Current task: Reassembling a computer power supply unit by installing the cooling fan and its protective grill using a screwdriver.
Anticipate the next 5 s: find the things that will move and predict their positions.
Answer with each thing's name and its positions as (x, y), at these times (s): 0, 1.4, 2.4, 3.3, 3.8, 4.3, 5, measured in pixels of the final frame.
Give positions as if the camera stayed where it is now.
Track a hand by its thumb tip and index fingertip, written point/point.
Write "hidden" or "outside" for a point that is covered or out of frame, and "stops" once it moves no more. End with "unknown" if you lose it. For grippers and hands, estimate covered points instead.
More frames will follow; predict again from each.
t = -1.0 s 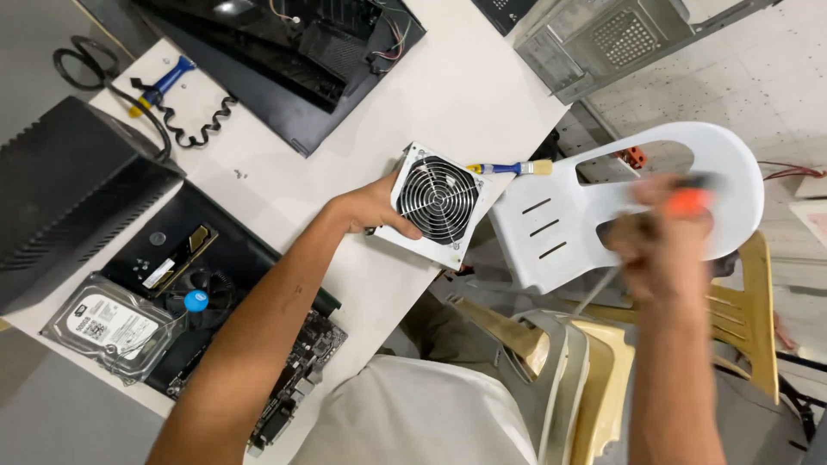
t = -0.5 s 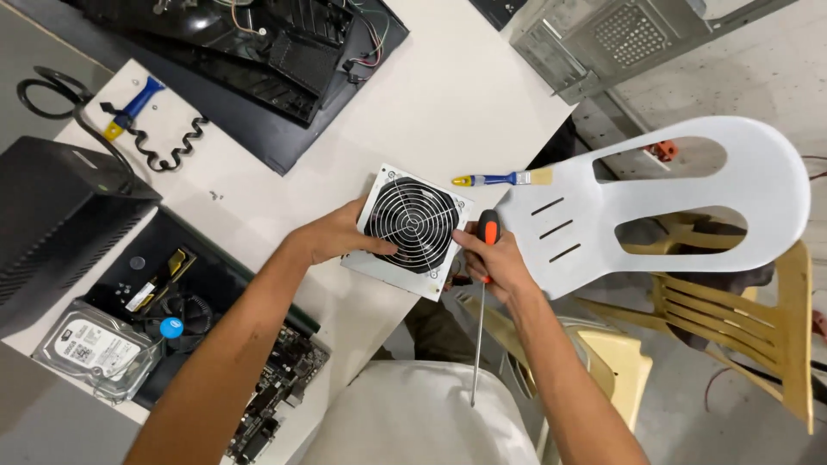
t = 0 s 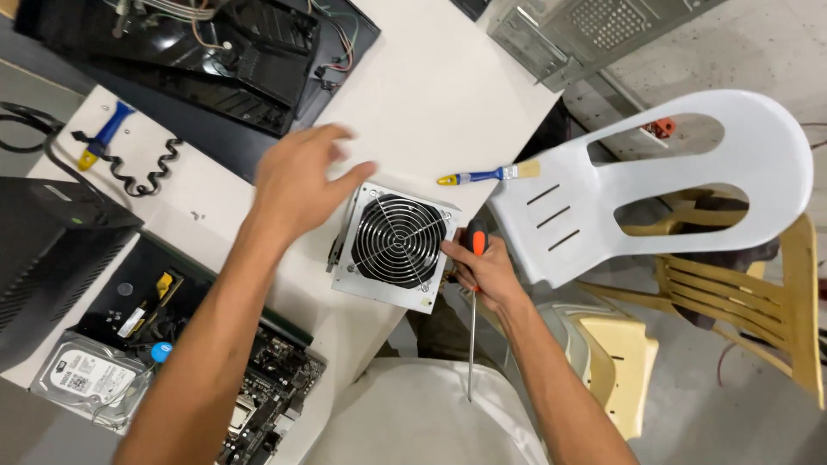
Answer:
screwdriver with black and orange handle: (474, 300) (479, 292) (491, 294) (601, 186) (502, 264) (517, 256) (466, 252)
left hand: (384, 174)/(365, 150) (453, 224)/(453, 215) (453, 217)/(449, 219) (447, 214)/(448, 219) (446, 216)/(448, 218) (445, 216)/(442, 214) (445, 216)/(442, 214)
right hand: (440, 245)/(457, 256) (443, 240)/(461, 259) (490, 221)/(483, 235) (704, 184)/(671, 160) (549, 347)/(560, 270) (542, 334)/(576, 260) (483, 310)/(477, 281)

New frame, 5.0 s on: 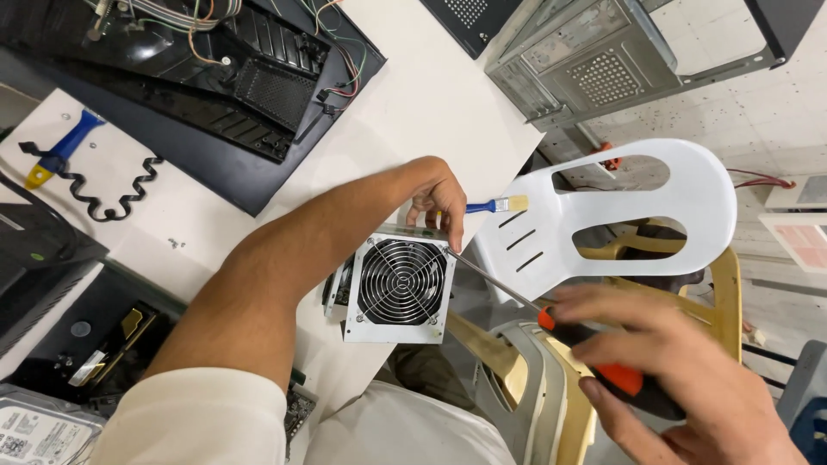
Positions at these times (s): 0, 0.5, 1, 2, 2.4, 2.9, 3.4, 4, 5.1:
screwdriver with black and orange handle: (560, 325) (560, 330) (546, 346) (545, 336) (529, 334) (547, 331) (540, 335) (540, 317) (706, 185)
right hand: (583, 385)/(577, 356) (657, 438)/(590, 391) (604, 420)/(624, 381) (578, 428)/(576, 393) (607, 428)/(575, 426) (619, 409)/(583, 395) (585, 437)/(605, 346) (621, 422)/(611, 343) (738, 214)/(756, 179)

